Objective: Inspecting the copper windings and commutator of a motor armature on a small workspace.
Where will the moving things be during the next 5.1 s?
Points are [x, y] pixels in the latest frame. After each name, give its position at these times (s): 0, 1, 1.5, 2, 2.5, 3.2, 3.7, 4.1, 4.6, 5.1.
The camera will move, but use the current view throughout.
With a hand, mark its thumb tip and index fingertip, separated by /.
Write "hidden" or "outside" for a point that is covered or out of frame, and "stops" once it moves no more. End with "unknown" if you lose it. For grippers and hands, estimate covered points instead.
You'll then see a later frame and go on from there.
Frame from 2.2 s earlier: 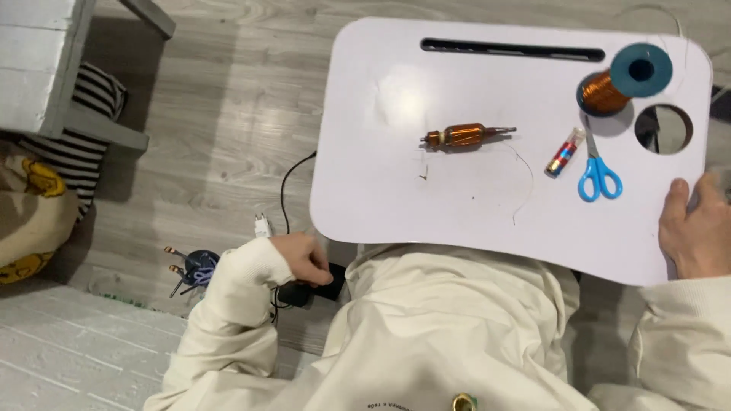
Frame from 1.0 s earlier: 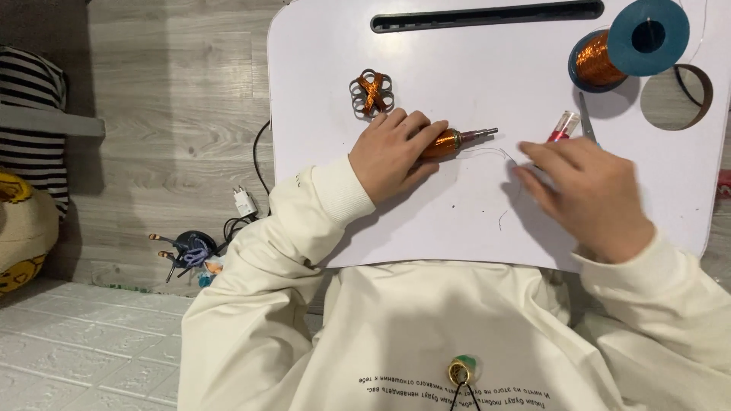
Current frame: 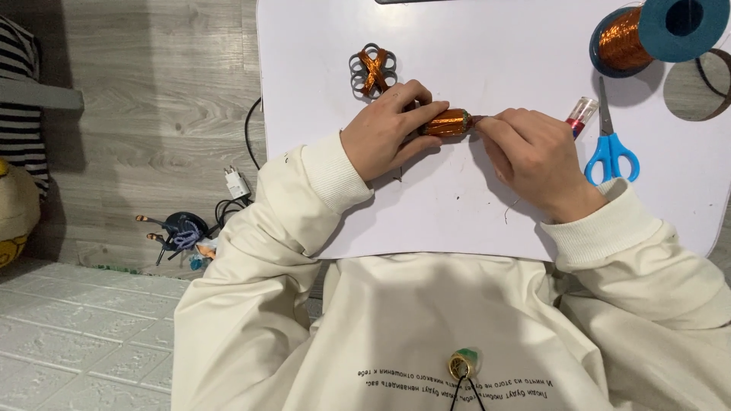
copper-wound motor armature: [448, 122] [448, 125] [447, 123] [432, 126] [431, 126] [430, 122] [438, 128] [439, 130] [443, 133] [446, 132]
left hand: [443, 141]/[445, 106] [442, 141]/[449, 107] [442, 139]/[449, 104] [436, 139]/[444, 108] [436, 139]/[437, 119] [434, 137]/[442, 110] [444, 146]/[444, 110] [442, 146]/[445, 112] stops
right hand: [486, 126]/[481, 128] [488, 122]/[481, 122] [466, 124]/[473, 116] [437, 129]/[450, 131] [445, 126]/[454, 125] [436, 124]/[438, 119] [454, 128]/[454, 132] [457, 134]/[458, 145] [460, 148]/[463, 154] [474, 133]/[476, 151]

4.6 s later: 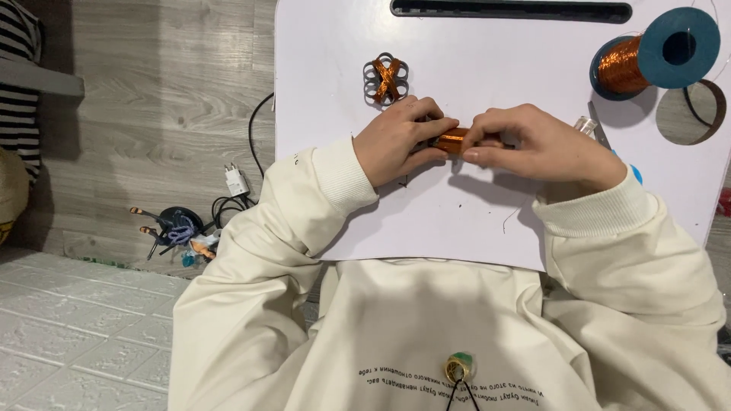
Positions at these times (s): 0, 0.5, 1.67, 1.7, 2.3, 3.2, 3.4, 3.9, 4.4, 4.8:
right hand: [469, 155]/[471, 161] [485, 141]/[485, 159] [674, 96]/[670, 140] [680, 93]/[668, 134] [476, 154]/[467, 141] [487, 143]/[481, 143] [486, 142]/[485, 139] [481, 145]/[482, 140] [473, 144]/[476, 136] [477, 142]/[483, 141]

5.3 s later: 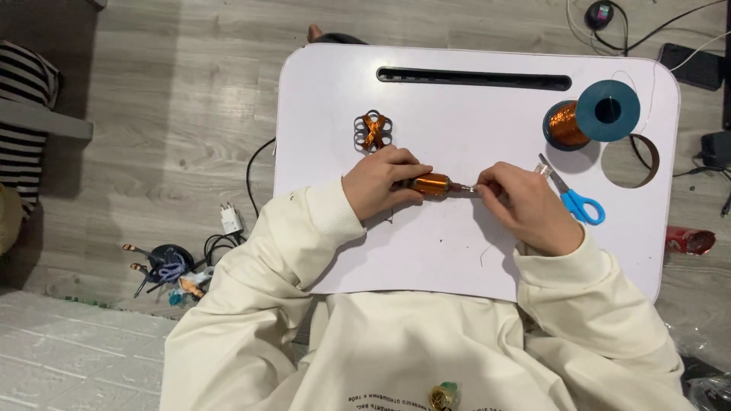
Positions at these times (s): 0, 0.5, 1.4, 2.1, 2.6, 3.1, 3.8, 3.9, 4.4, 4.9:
copper-wound motor armature: [431, 184] [432, 185] [423, 183] [422, 184] [421, 184] [430, 181] [469, 83] [489, 63] [579, 98] [582, 116]
left hand: [426, 200]/[429, 170] [425, 197]/[432, 169] [430, 201]/[434, 170] [425, 197]/[430, 172] [425, 197]/[425, 176] [427, 196]/[426, 167] [473, 88]/[496, 11] [483, 71]/outside [572, 136]/[605, 10] [586, 149]/[638, 48]
right hand: [482, 188]/[482, 186] [563, 166]/[571, 164] [432, 181]/[440, 184] [434, 184]/[446, 185] [432, 191]/[442, 182] [441, 199]/[441, 167] [478, 131]/[489, 100] [542, 105]/[549, 83] [602, 115]/[622, 112] [591, 130]/[617, 124]

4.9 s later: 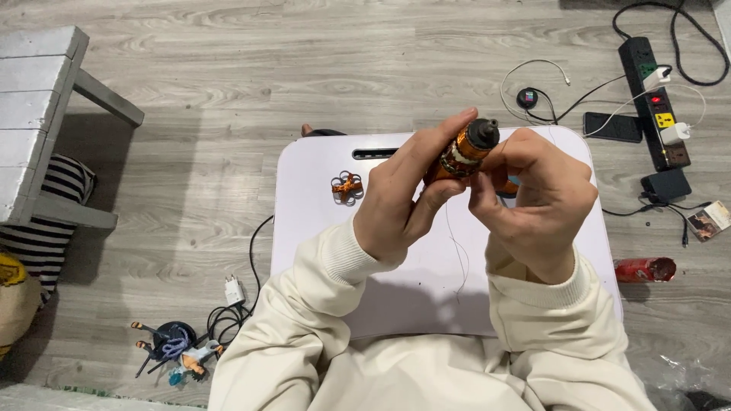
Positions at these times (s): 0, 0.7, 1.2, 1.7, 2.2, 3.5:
copper-wound motor armature: [457, 160] [464, 165] [461, 162] [466, 170] [468, 167] [436, 152]
left hand: [454, 176]/[465, 121] [459, 184]/[470, 122] [460, 184]/[469, 122] [464, 192]/[473, 129] [464, 189]/[474, 133] [435, 169]/[444, 120]
right hand: [474, 169]/[484, 164] [486, 184]/[489, 176] [481, 182]/[485, 167] [491, 189]/[492, 165] [482, 175]/[493, 168] [546, 154]/[529, 142]

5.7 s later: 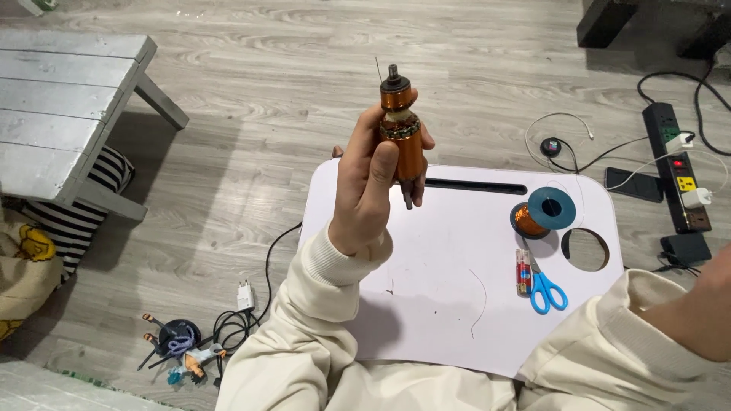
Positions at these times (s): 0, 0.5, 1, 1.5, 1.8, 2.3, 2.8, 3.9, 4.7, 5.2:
copper-wound motor armature: [403, 143] [446, 178] [454, 182] [441, 175] [365, 141] [316, 129] [469, 190] [488, 191] [485, 186] [491, 192]
left hand: [389, 140]/[409, 95] [431, 182]/[455, 138] [440, 183]/[470, 148] [419, 175]/[451, 140] [341, 144]/[370, 102] [283, 129]/[320, 84] [456, 192]/[484, 156] [481, 205]/[506, 164] [477, 199]/[500, 161] [486, 209]/[507, 168]

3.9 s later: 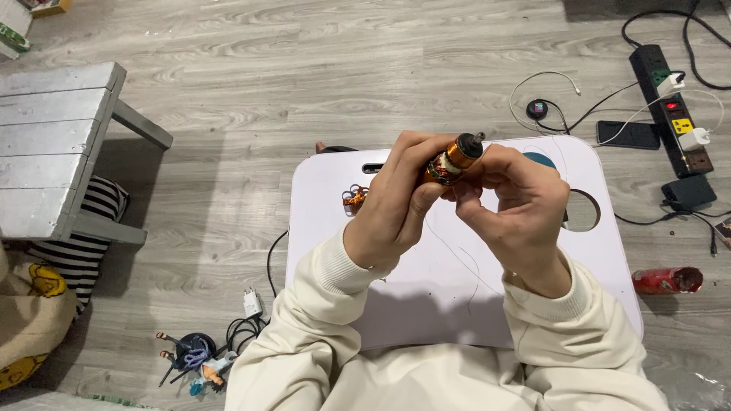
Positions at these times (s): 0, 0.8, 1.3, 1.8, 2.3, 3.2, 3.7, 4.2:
copper-wound motor armature: [444, 170] [439, 166] [448, 170] [447, 171] [443, 169] [446, 174] [439, 173] [371, 146]
left hand: [429, 186]/[455, 140] [424, 181]/[448, 137] [434, 189]/[457, 144] [432, 186]/[456, 142] [431, 183]/[450, 136] [435, 189]/[455, 142] [425, 192]/[450, 148] [353, 151]/[372, 110]
right hand: [461, 190]/[464, 173] [455, 178]/[462, 170] [472, 188]/[472, 173] [470, 180]/[473, 173] [449, 178]/[460, 175] [481, 161]/[490, 165] [469, 185]/[462, 180] [636, 158]/[630, 167]

